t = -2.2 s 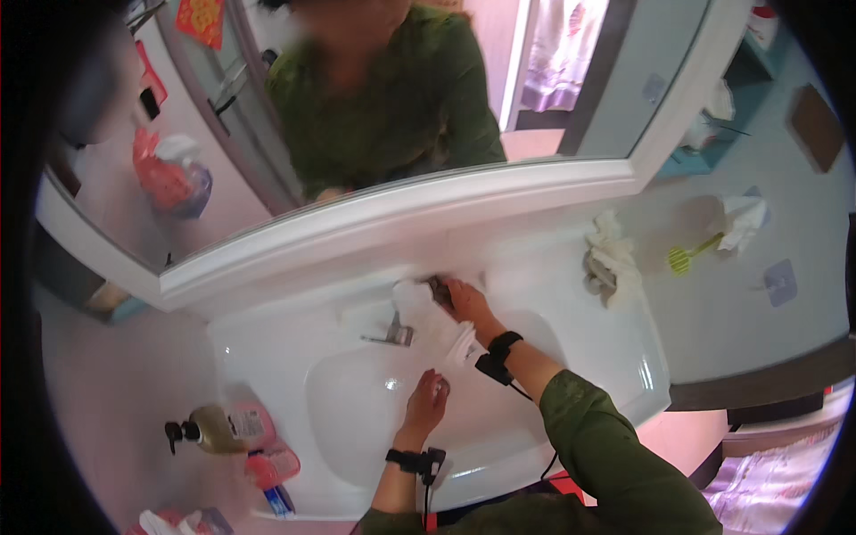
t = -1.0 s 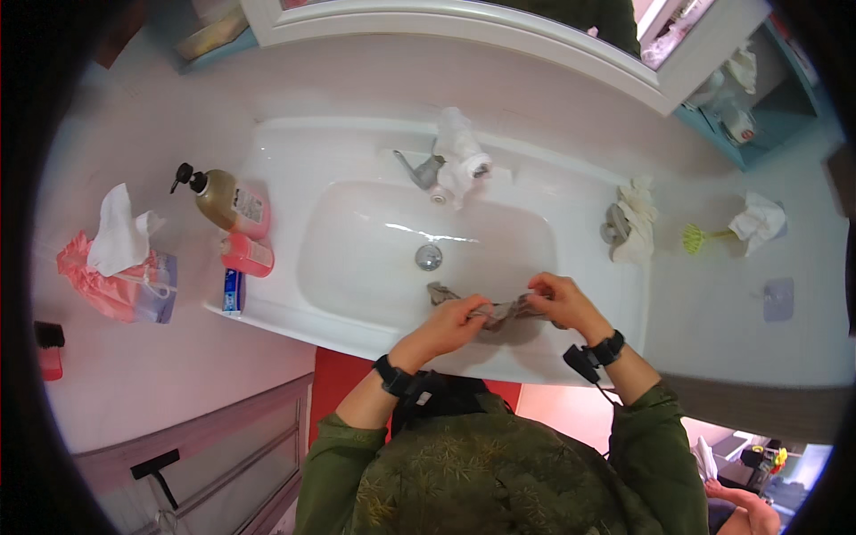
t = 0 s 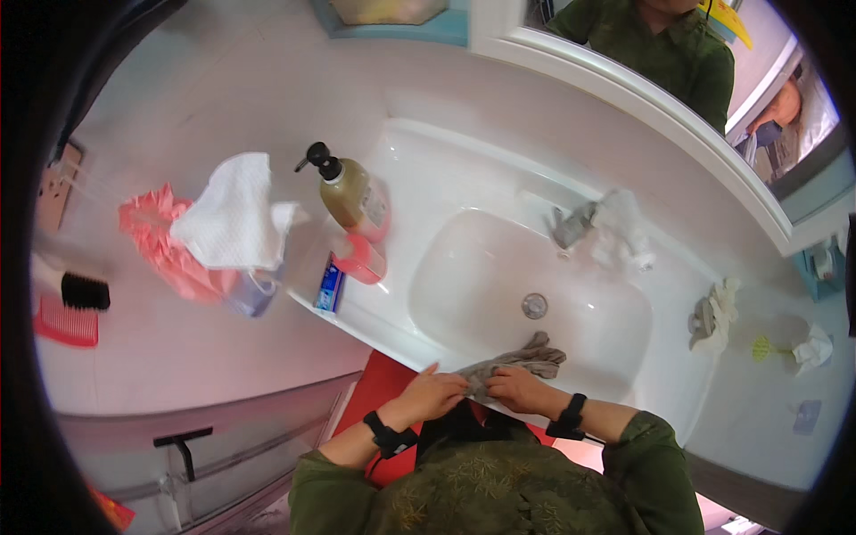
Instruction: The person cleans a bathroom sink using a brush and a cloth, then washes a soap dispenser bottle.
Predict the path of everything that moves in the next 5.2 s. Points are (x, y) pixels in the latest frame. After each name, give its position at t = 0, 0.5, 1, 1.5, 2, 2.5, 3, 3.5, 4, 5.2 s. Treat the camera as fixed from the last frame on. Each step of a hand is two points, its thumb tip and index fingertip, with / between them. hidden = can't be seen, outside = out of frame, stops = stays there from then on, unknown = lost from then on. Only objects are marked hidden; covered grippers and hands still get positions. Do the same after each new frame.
gray cleaning cloth: (511, 364) (424, 311) (484, 282) (528, 210) (517, 221) (500, 227) (432, 186) (443, 218) (459, 226) (411, 232)
large bottle with black pump: (352, 197) (352, 197) (352, 197) (352, 197) (352, 197) (352, 197) (352, 197) (352, 197) (352, 197) (373, 170)
left hand: (460, 397)/(464, 389) (368, 328)/(366, 320) (487, 279)/(491, 255) (493, 265)/(490, 243) (477, 261)/(475, 243) (469, 269)/(466, 251) (437, 276)/(435, 255) (423, 290)/(421, 267) (407, 293)/(406, 271) (406, 249)/(384, 225)
right hand: (499, 398)/(492, 395) (388, 335)/(381, 331) (492, 277)/(492, 271) (521, 222)/(541, 210) (527, 217)/(536, 204) (504, 218)/(500, 205) (410, 186)/(403, 174) (392, 223)/(384, 215) (423, 214)/(419, 209) (351, 137)/(359, 134)

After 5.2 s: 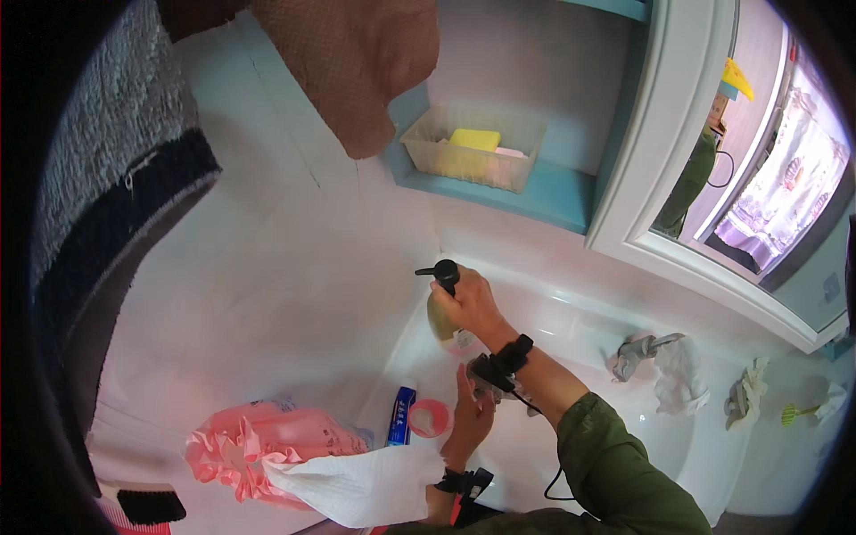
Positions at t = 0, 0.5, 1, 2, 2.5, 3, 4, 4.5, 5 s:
gray cleaning cloth: (490, 381) (490, 381) (522, 376) (496, 371) (522, 354) (520, 396) (493, 425) (578, 453) (579, 422)
large bottle with black pump: (451, 314) (458, 292) stops
small pink bottle: (429, 419) (429, 419) (435, 415) (441, 424) (457, 395) (460, 344) stops
blue toothpaste tube: (401, 416) (401, 416) (401, 416) (401, 416) (401, 416) (430, 404) (398, 415) (413, 406) (425, 427)
left hand: (489, 395)/(462, 369) (495, 432)/(491, 410) (453, 436)/(423, 417) (461, 434)/(426, 409) (473, 409)/(444, 382) (434, 411)/(415, 381) (402, 432)/(380, 400) (417, 423)/(403, 395) (492, 451)/(494, 433)
right hand: (437, 288)/(445, 283) (452, 281)/(463, 249) (496, 402)/(486, 381) (450, 376)/(439, 364) (517, 343)/(514, 325) (478, 419)/(467, 405) (449, 474)/(431, 465) (601, 449)/(599, 437) (569, 430)/(587, 412)

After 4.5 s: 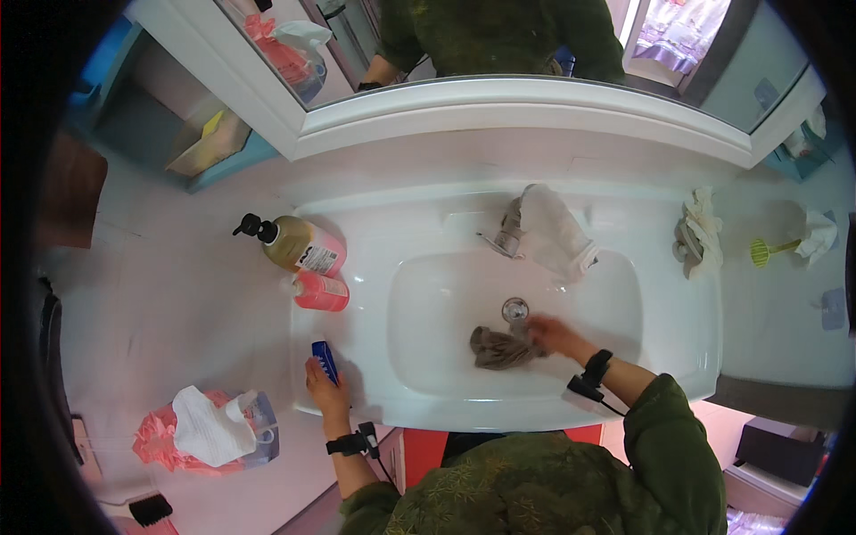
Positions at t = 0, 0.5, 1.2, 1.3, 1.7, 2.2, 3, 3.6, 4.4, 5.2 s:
gray cleaning cloth: (503, 346) (504, 308) (454, 288) (463, 288) (470, 345) (594, 335) (579, 316) (554, 330) (578, 298) (590, 296)
blue toothpaste tube: (325, 364) (343, 378) (326, 348) (327, 344) (330, 372) stops
metal faucet lever: (496, 243) (496, 243) (496, 243) (496, 243) (496, 243) (496, 243) (502, 253) (504, 264) stops
left hand: (339, 375)/(313, 358) (414, 375)/(407, 356) (364, 377)/(357, 381) (365, 374)/(359, 373) (425, 354)/(421, 344) (506, 326)/(508, 303) (485, 239)/(488, 241) (559, 308)/(568, 307) (567, 305)/(567, 288) (574, 295)/(570, 278)
right hand: (530, 334)/(524, 321) (499, 319)/(510, 294) (454, 275)/(456, 268) (424, 302)/(428, 297) (489, 346)/(484, 340) (595, 329)/(592, 321) (599, 294)/(597, 284) (567, 328)/(565, 318) (598, 275)/(596, 270) (616, 287)/(620, 280)

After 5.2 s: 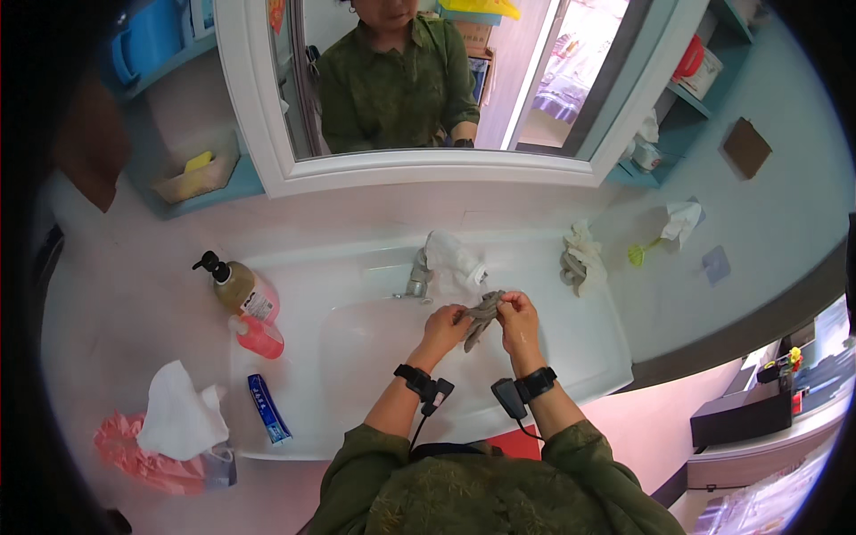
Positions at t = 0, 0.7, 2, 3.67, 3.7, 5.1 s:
gray cleaning cloth: (481, 317) (487, 324) (421, 384) (485, 332) (485, 334) (477, 349)
left hand: (468, 320)/(463, 308) (474, 303)/(487, 305) (348, 358)/(353, 354) (479, 325)/(491, 326) (480, 324)/(492, 325) (472, 313)/(470, 300)
right hand: (500, 302)/(503, 296) (498, 311)/(500, 301) (385, 406)/(388, 403) (490, 313)/(493, 313) (488, 312)/(491, 313) (485, 339)/(483, 336)

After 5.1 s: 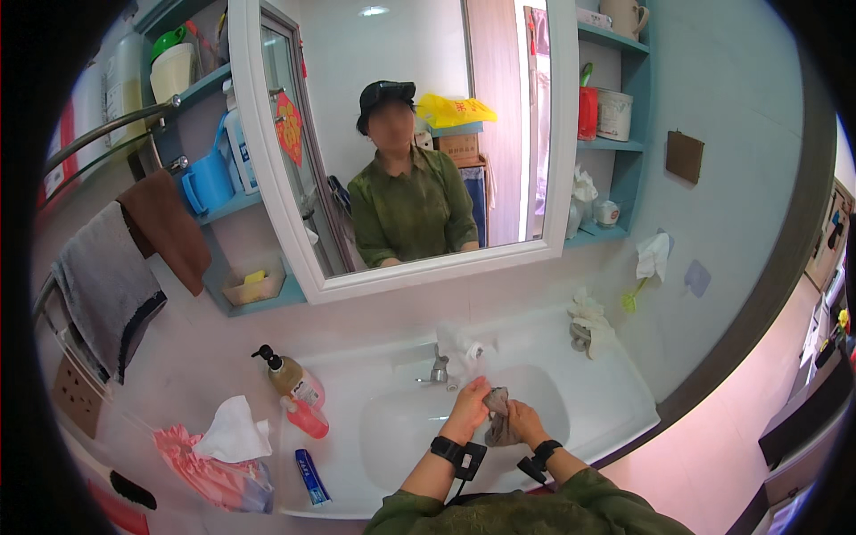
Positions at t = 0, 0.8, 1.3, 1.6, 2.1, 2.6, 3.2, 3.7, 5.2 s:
gray cleaning cloth: (499, 416) (492, 424) (510, 408) (478, 409) (505, 404) (495, 414) (472, 414) (476, 410) (493, 403)
left hand: (488, 384)/(487, 376) (492, 409)/(493, 407) (499, 403)/(509, 403) (475, 400)/(483, 403) (490, 397)/(495, 400) (501, 415)/(505, 410) (471, 410)/(481, 410) (475, 399)/(484, 402) (484, 399)/(493, 400)
right hand: (505, 407)/(506, 406) (488, 410)/(491, 409) (509, 397)/(515, 393) (473, 408)/(482, 411) (507, 383)/(510, 387) (489, 396)/(498, 399) (465, 421)/(462, 418) (478, 403)/(478, 401) (498, 394)/(501, 391)

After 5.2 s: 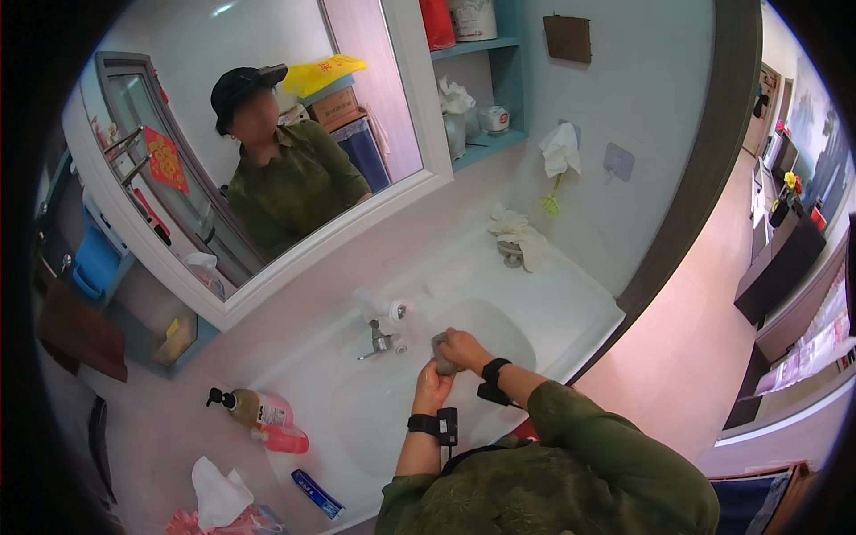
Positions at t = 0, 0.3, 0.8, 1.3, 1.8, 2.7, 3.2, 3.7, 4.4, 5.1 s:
gray cleaning cloth: (444, 354) (439, 359) (459, 357) (450, 354) (453, 366) (456, 376) (451, 377) (449, 370) (439, 385) (435, 393)
left hand: (434, 354)/(443, 351) (405, 356)/(410, 355) (365, 346)/(368, 344) (466, 376)/(453, 349) (438, 357)/(453, 351) (438, 356)/(454, 345) (449, 362)/(444, 357) (431, 356)/(438, 347) (430, 365)/(430, 362) (422, 364)/(430, 351)
right hand: (444, 344)/(447, 340) (440, 341)/(440, 327) (457, 346)/(451, 333) (445, 335)/(440, 318) (458, 362)/(452, 346) (460, 383)/(454, 382) (447, 393)/(451, 382) (456, 389)/(456, 385) (434, 399)/(438, 388) (441, 405)/(433, 406)

